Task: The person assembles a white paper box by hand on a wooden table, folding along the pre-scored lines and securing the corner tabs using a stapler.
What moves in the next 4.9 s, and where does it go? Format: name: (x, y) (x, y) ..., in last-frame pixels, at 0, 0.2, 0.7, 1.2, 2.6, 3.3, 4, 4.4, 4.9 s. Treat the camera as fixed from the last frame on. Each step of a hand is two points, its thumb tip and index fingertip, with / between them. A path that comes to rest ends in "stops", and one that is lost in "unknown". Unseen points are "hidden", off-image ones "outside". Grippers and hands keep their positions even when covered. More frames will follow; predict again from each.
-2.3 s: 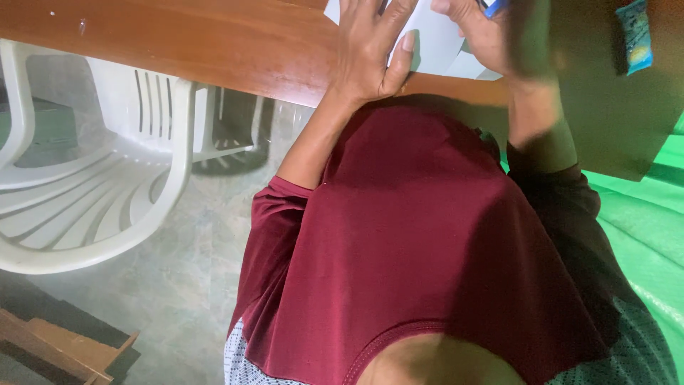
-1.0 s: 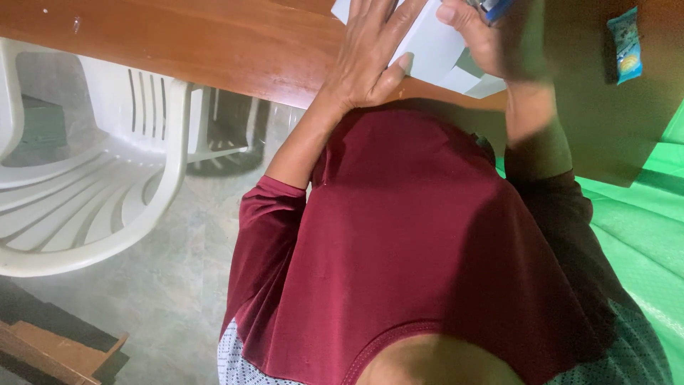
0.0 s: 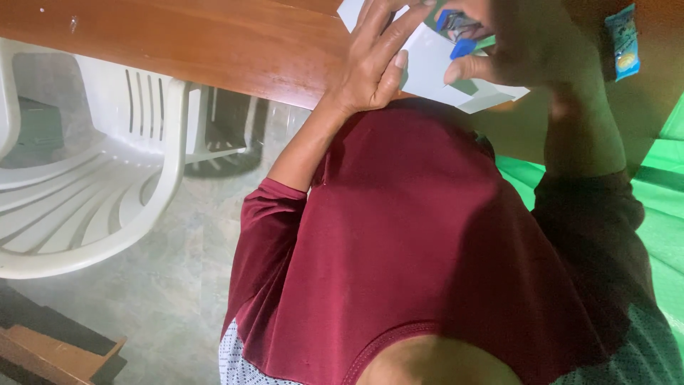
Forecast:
white paper box: (433, 56) (434, 57) (437, 59) (447, 62) (400, 21) (405, 37) (431, 86) (410, 94) (403, 101)
blue stapler: (457, 31) (453, 34) (452, 44) (444, 42) (479, 22) (461, 46) (445, 77) (434, 86) (429, 91)
left hand: (401, 51)/(424, 7) (404, 52)/(427, 4) (411, 54)/(437, 3) (412, 57)/outside (339, 4)/(331, 15) (354, 9)/(344, 22) (406, 106)/(422, 43) (398, 109)/(406, 81) (391, 110)/(406, 85)
right hand: (443, 76)/(445, 8) (433, 77)/(443, 19) (424, 77)/(441, 42) (416, 67)/(429, 37) (460, 22)/(467, 0) (454, 43)/(450, 21) (436, 105)/(437, 97) (426, 117)/(427, 101) (411, 117)/(416, 105)

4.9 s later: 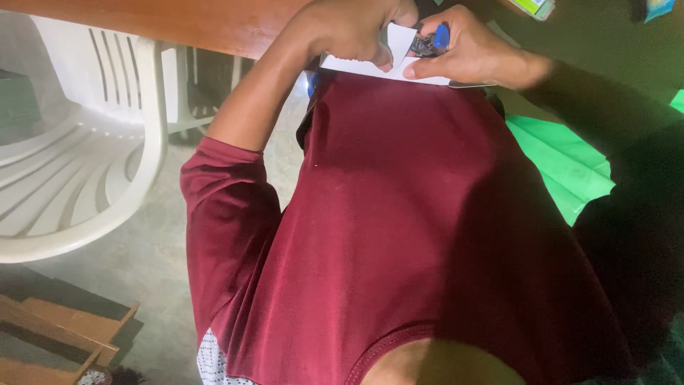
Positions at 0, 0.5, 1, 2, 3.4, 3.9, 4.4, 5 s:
white paper box: (400, 56) (398, 56) (400, 60) (404, 65) outside outside (413, 10) (416, 17)
blue stapler: (430, 42) (429, 40) (428, 38) (425, 35) outside outside outside outside
left hand: (385, 68)/(403, 35) (385, 68)/(398, 39) (387, 75)/(417, 45) (386, 84)/(379, 57) (429, 44)/(436, 20) (397, 55)/(397, 26) (408, 39)/outside (410, 32)/(406, 15)
right hand: (408, 75)/(415, 60) (405, 73)/(418, 60) (407, 76)/(406, 56) (410, 81)/(406, 65) outside outside outside outside

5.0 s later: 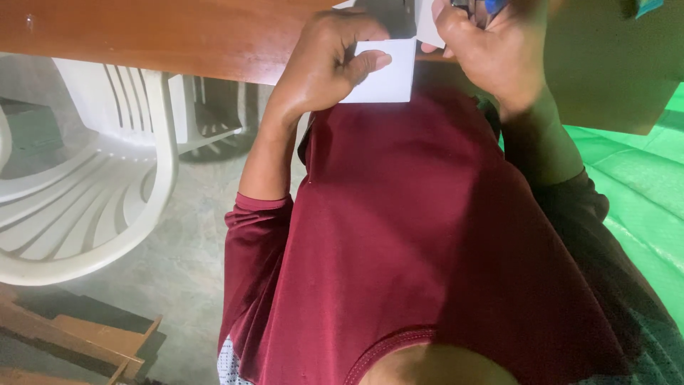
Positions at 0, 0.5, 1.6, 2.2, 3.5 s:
white paper box: (390, 45) (397, 55) (407, 39) (429, 33) (427, 66)
blue stapler: (481, 9) (481, 10) (464, 25) (508, 5) (441, 43)
left hand: (387, 57)/(381, 43) (389, 66)/(388, 58) (402, 89)/(415, 84) (427, 87)/(430, 92) (395, 66)/(400, 61)
right hand: (443, 2)/(432, 8) (441, 6)/(434, 10) (457, 39)/(493, 2) (486, 21)/(503, 12) (436, 84)/(450, 56)

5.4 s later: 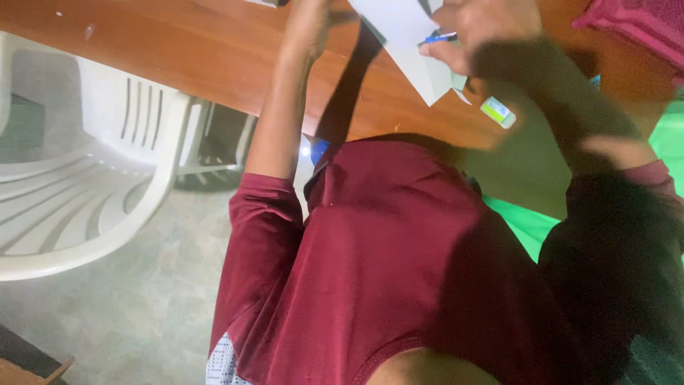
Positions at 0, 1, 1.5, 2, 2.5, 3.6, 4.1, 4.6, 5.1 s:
white paper box: (411, 37) outside outside outside outside outside outside outside outside
blue stapler: (440, 38) outside outside outside outside outside outside outside outside
left hand: outside outside (433, 20)/outside outside (410, 8)/outside (434, 21)/outside (438, 9)/outside (444, 38)/outside (429, 33)/outside
right hand: (425, 55)/(441, 32) outside outside outside outside outside outside outside outside

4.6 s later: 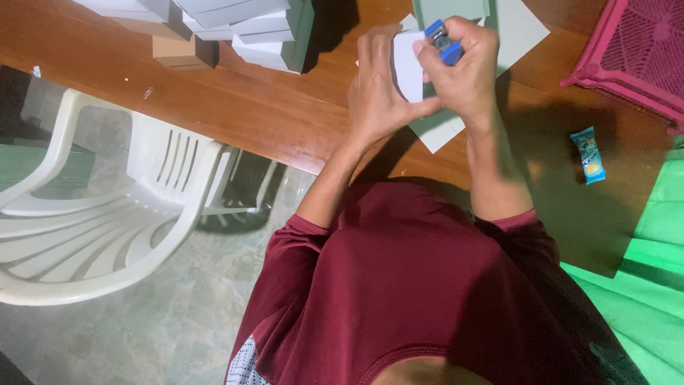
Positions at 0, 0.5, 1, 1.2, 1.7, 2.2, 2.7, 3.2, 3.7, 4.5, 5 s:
white paper box: (433, 59) (435, 63) (438, 66) (438, 57) (432, 62) (424, 80) stops
blue stapler: (444, 42) (459, 39) (466, 43) (497, 39) (486, 61) (469, 66) (472, 73) (466, 74) (461, 69) (450, 70) (457, 75)
left hand: (439, 108)/(393, 24) (428, 104)/(403, 18) (441, 116)/(404, 19) (418, 83)/(401, 28) (410, 69)/(415, 53) (413, 72)/(415, 54) (444, 129)/(420, 49) (438, 120)/(422, 49) (432, 116)/(414, 47) (430, 112)/(404, 41) (432, 120)/(419, 46)
right hand: (420, 41)/(428, 53) (425, 41)/(431, 51) (433, 45)/(443, 49) (455, 39)/(462, 42) (445, 60)/(444, 45) (432, 66)/(444, 70) (438, 70)/(445, 75) (436, 69)/(442, 73) (430, 68)/(437, 74) (454, 80)/(434, 75) (441, 96)/(429, 78)

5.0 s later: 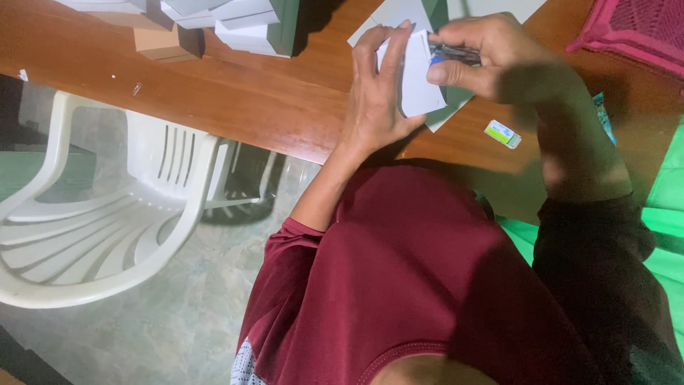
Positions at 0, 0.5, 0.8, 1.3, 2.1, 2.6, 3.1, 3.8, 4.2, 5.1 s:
white paper box: (419, 59) (425, 63) (425, 64) (424, 66) (430, 68) (425, 55) (430, 58) (400, 60) (399, 62) (418, 88)
blue stapler: (451, 53) (452, 64) (452, 68) (451, 72) (444, 58) (479, 47) (514, 36) (475, 36) (466, 58) (513, 55)
left hand: (428, 105)/(406, 25) (438, 108)/(415, 31) (431, 112)/(418, 36) (432, 102)/(420, 40) (432, 101)/(408, 29) (383, 106)/(356, 17) (378, 122)/(359, 29) (337, 33)/outside (334, 35)/outside (381, 47)/(383, 12)
right hand: (434, 78)/(421, 59) (430, 88)/(446, 70) (423, 90)/(452, 72) (420, 92)/(451, 74) (417, 70)/(438, 52) (527, 1)/outside outside (457, 29)/(464, 20) (445, 52)/(450, 23) (479, 65)/(487, 60)

